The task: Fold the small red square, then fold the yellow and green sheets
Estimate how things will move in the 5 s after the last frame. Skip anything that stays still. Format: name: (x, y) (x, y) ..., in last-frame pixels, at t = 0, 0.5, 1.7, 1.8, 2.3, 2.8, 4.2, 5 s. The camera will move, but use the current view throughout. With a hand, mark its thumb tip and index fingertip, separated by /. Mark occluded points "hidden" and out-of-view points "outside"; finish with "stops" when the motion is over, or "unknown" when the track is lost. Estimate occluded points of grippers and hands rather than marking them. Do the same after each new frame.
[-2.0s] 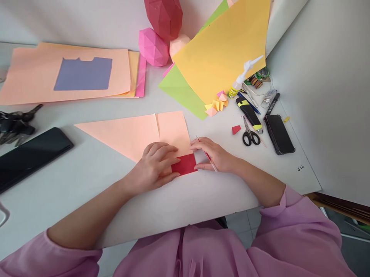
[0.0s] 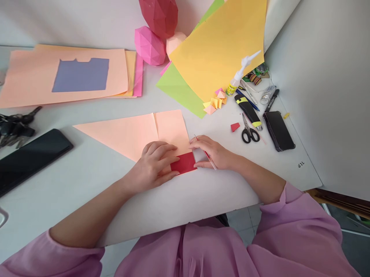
thin red pen: (208, 156) (208, 156) (208, 158) (208, 159) (209, 158) (190, 183) (192, 177) (192, 176)
right hand: (194, 166)/(189, 151) (194, 166)/(189, 152) (193, 167)/(189, 155) (193, 167)/(189, 155) (193, 168)/(189, 155) (172, 185)/(176, 186) (177, 179)/(182, 179) (176, 179)/(182, 179)

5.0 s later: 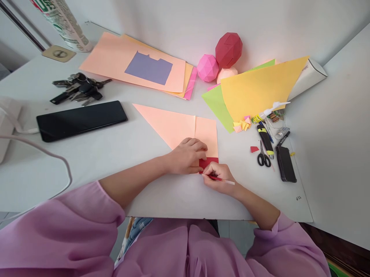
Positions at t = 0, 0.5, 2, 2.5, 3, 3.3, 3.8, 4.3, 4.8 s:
small red paper square: (207, 163) (206, 163) (217, 169) (220, 164) (220, 158) (220, 159) (216, 159) (215, 159) (218, 161)
creased peach paper sheet: (186, 131) (186, 131) (188, 148) (189, 148) (190, 151) (191, 152) (190, 151) (190, 152) (194, 155)
thin red pen: (218, 178) (222, 173) (227, 165) (230, 163) (232, 159) (231, 159) (225, 161) (223, 164) (226, 166)
right hand: (204, 177)/(208, 179) (206, 171)/(212, 173) (220, 166)/(220, 165) (225, 161)/(224, 163) (225, 158)/(227, 158) (224, 161)/(225, 163) (217, 164)/(218, 157) (217, 163)/(217, 159) (222, 163)/(220, 165)

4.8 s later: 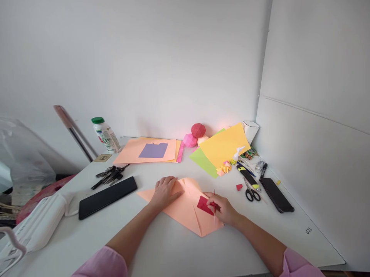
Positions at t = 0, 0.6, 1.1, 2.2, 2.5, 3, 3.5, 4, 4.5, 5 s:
small red paper square: (206, 205) (212, 196) (226, 184) (241, 182) (214, 209) (212, 208) (205, 210) (188, 201) stops
creased peach paper sheet: (186, 205) (189, 201) (206, 190) (215, 211) (216, 224) (215, 225) (221, 237) (216, 235) (215, 227) (215, 227)
thin red pen: (214, 207) (221, 197) (235, 188) (251, 187) (219, 202) (217, 202) (209, 204) (193, 196) (198, 195) (196, 201)
left hand: (180, 191)/(179, 180) (179, 187)/(182, 178) (176, 192)/(181, 191) (198, 227)/(204, 203) (200, 239)/(207, 211) (197, 224)/(191, 194) (198, 237)/(198, 207) (197, 236)/(189, 216) (195, 235)/(191, 208) (194, 234)/(189, 207)
right hand: (210, 206)/(208, 208) (215, 195)/(216, 198) (232, 185)/(229, 186) (243, 179)/(242, 180) (217, 203)/(215, 204) (214, 204)/(211, 204) (207, 203)/(203, 204) (191, 197)/(188, 198) (195, 196)/(190, 198) (193, 199)/(189, 202)

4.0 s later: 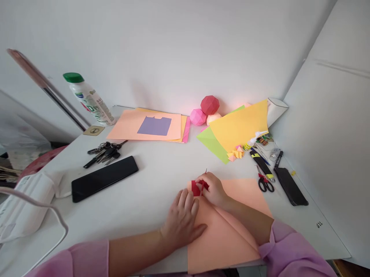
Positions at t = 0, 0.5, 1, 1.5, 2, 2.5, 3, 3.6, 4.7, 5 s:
thin red pen: (203, 183) (210, 183) (207, 189) (208, 189) stops
left hand: (207, 223)/(198, 203) (205, 223)/(200, 194) (204, 222)/(199, 194) (204, 220)/(197, 195) (203, 219)/(198, 195) (203, 216)/(197, 195) unknown
right hand: (201, 183)/(197, 185) (206, 184)/(200, 186) (204, 187)/(199, 190) (204, 188)/(200, 191) (203, 188)/(200, 192) (202, 188)/(200, 192) (203, 188)/(200, 192) (201, 188)/(199, 193) (200, 193)/(198, 194) (201, 193)/(198, 194)

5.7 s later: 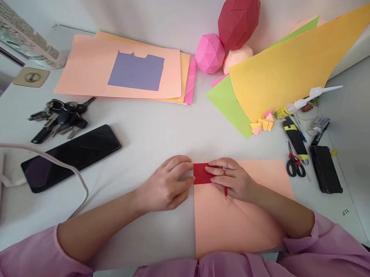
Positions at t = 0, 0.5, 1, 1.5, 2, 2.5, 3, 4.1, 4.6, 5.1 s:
small red paper square: (203, 173) (204, 173) (205, 174) (208, 174) (213, 175) stops
thin red pen: (225, 182) (225, 182) (225, 182) (226, 179) (248, 167) (241, 164) stops
left hand: (188, 182)/(195, 184) (188, 181)/(196, 185) (192, 183)/(198, 183) (201, 180)/(202, 183) (204, 180)/(206, 184) (202, 181)/(213, 179) stops
right hand: (214, 181)/(211, 184) (213, 181)/(212, 185) (213, 182)/(212, 185) (213, 179)/(214, 183) (231, 164)/(225, 165) (222, 159)/(224, 163) (223, 163)/(231, 166) stops

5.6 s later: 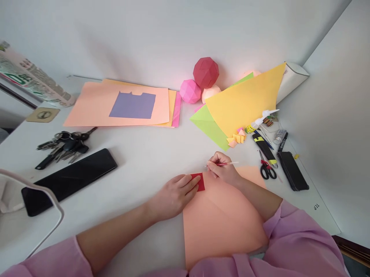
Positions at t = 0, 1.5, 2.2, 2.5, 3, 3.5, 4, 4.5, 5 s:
small red paper square: (198, 182) (213, 183) stops
thin red pen: (223, 164) hidden (258, 158) (259, 158) (261, 161) (264, 161) (265, 161) (264, 161) (261, 159)
left hand: (190, 191)/(197, 188) (210, 212)/(221, 192) (210, 211)/(221, 192) (210, 211)/(221, 192) (211, 212)/(221, 193) (211, 212)/(220, 193) (210, 211)/(220, 193) (211, 211)/(219, 193) (213, 213)/(220, 191)

